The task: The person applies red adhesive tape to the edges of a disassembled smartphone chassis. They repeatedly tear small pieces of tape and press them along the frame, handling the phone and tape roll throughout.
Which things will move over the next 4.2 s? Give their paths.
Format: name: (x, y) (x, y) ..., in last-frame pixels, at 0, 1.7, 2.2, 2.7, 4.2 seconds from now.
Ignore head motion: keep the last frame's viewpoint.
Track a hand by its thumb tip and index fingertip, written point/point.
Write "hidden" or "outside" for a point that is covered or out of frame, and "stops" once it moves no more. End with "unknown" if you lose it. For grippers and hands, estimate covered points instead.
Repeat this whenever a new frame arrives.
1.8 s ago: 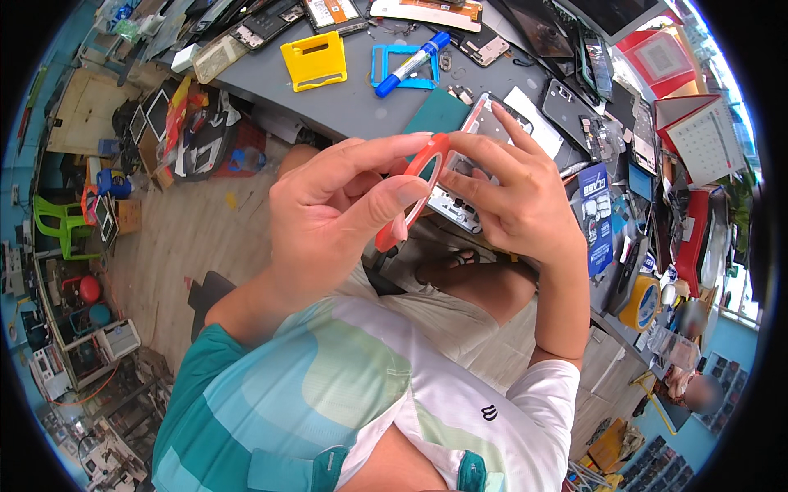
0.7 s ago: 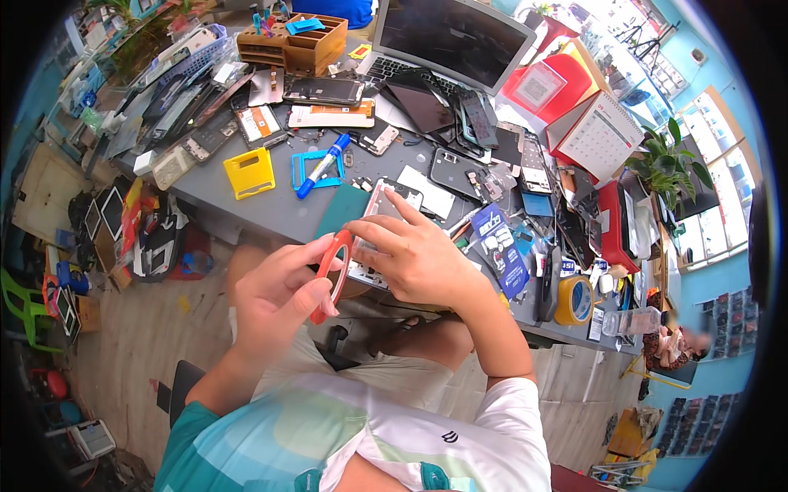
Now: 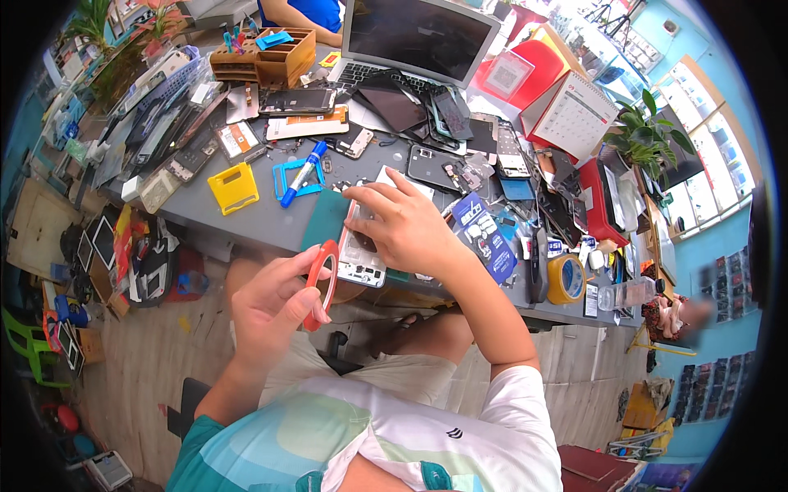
blue printed package: (484, 236) (514, 225) (541, 231) stops
clear plastic bag: hidden (485, 242) (485, 242) (486, 240) (533, 214)
right hand: (370, 237)/(352, 224) (510, 251)/(537, 218) (515, 247)/(535, 225) (479, 254)/(495, 228) (495, 251)/(503, 240)

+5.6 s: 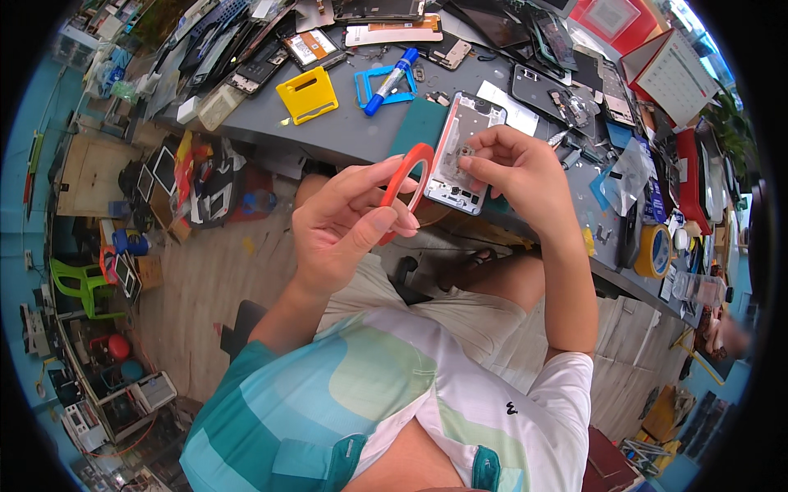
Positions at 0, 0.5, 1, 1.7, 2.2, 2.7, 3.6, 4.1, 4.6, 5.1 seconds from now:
small razor blade: (467, 154) (466, 159) (476, 162) (451, 157) (450, 157) (449, 157) stops
right hand: (466, 163)/(468, 153) (477, 165)/(487, 159) (478, 164)/(487, 155) (450, 168)/(459, 156) (450, 167)/(458, 157) (448, 167)/(456, 157) (448, 165)/(455, 156) (449, 167)/(453, 156) (446, 162)/(451, 154) (447, 161)/(450, 153)

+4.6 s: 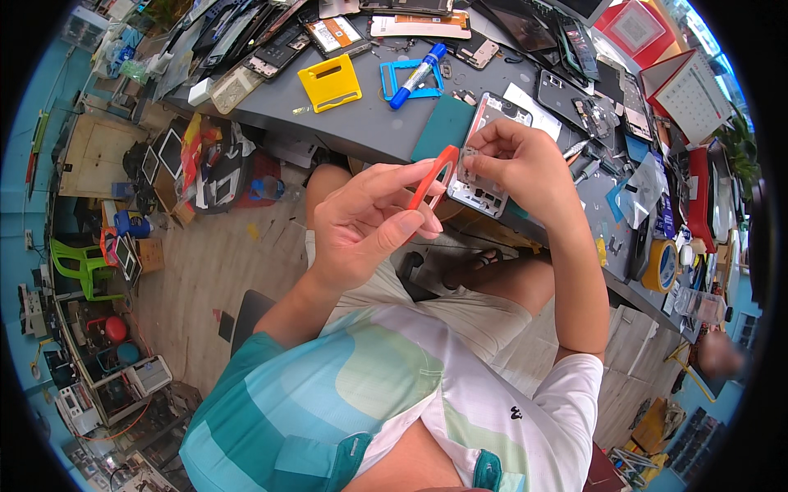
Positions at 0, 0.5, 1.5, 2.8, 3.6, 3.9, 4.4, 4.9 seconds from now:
red adhesive tape roll: (432, 189) (432, 189) (433, 187) hidden (434, 186) (434, 185) (411, 183) (418, 180)
small razor blade: (469, 154) (468, 154) (483, 149) (502, 172) (491, 181) (487, 167) (473, 169) (471, 171)
right hand: (469, 162)/(475, 154) (471, 161)/(473, 153) (483, 157)/(483, 145) (496, 187)/(503, 159) (506, 193)/(504, 181) (500, 193)/(498, 173) (482, 181)/(488, 170) (475, 185)/(484, 179)

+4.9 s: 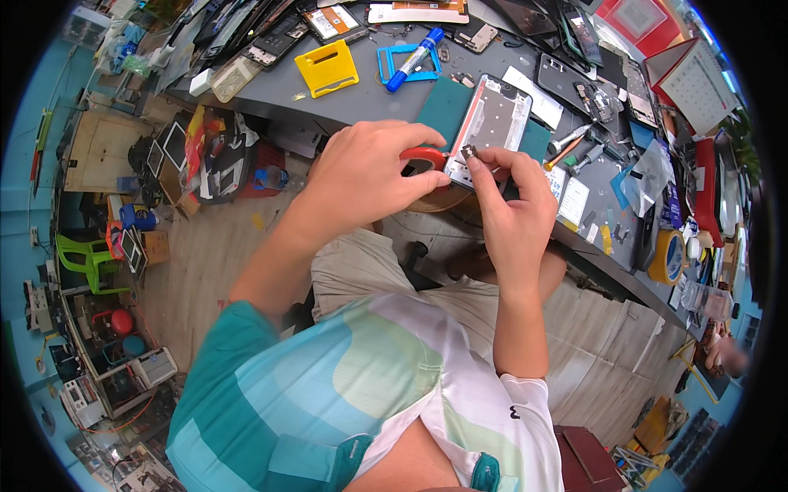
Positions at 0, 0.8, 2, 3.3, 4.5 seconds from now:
red adhesive tape roll: (415, 162) (415, 139) (408, 140) (406, 139) (403, 147)
left hand: (433, 176)/(438, 140) (430, 150)/(453, 135) (435, 144)/(452, 133) (429, 147)/(452, 135) (419, 153)/(451, 128)
right hand: (474, 167)/(483, 161) (467, 159)/(476, 155) (466, 162)/(474, 157) (465, 164)/(476, 156) (473, 164)/(468, 148)

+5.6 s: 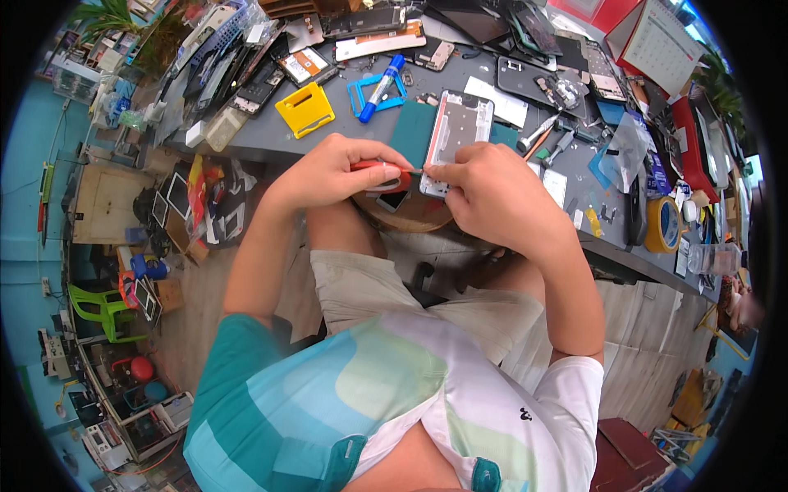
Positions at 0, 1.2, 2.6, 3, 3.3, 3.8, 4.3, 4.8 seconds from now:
red adhesive tape roll: (378, 177) (371, 194) (452, 284) (451, 283) (454, 285) (458, 286) (449, 280) (449, 285)
left hand: (391, 174)/(403, 170) (374, 200)/(396, 143) (435, 299)/(459, 238) (435, 299)/(458, 237) (443, 306)/(464, 241) (445, 311)/(464, 245) stops
right hand: (457, 191)/(436, 174) (580, 183)/(582, 159) unknown

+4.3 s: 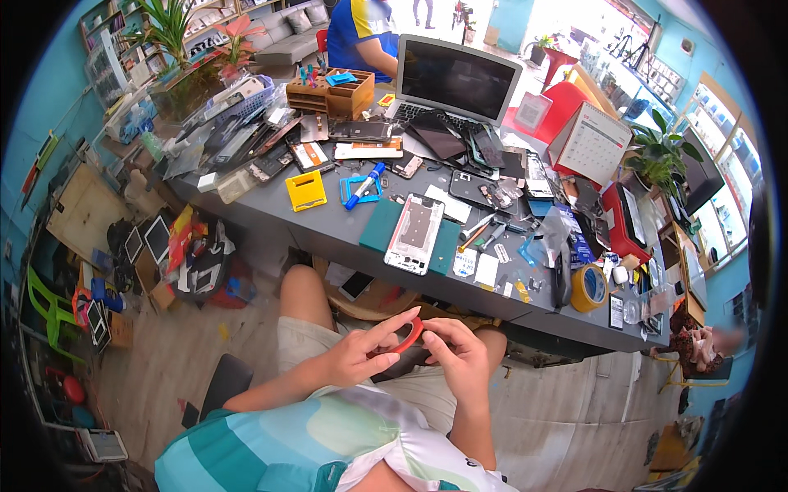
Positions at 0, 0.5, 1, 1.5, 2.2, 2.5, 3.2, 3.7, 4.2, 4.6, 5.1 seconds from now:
red adhesive tape roll: (401, 336) (402, 339) (402, 337) (406, 340) (404, 333) (390, 348) (395, 310) (407, 292) (415, 274) stops
left hand: (395, 359)/(410, 307) (395, 359)/(410, 306) (402, 355)/(412, 305) (398, 348)/(405, 304) (398, 361)/(404, 306) (396, 357)/(404, 307) (392, 329)/(401, 282) (402, 300)/(409, 250) (413, 269)/(416, 229) (416, 266)/(421, 229) (415, 263)/(419, 227)
right hand: (426, 336)/(424, 324) (430, 335)/(431, 332) (435, 333)/(441, 328) (463, 321)/(468, 319) (485, 280)/(489, 278) (479, 268)/(482, 264) (453, 226)/(454, 224) (447, 213)/(450, 212) stops

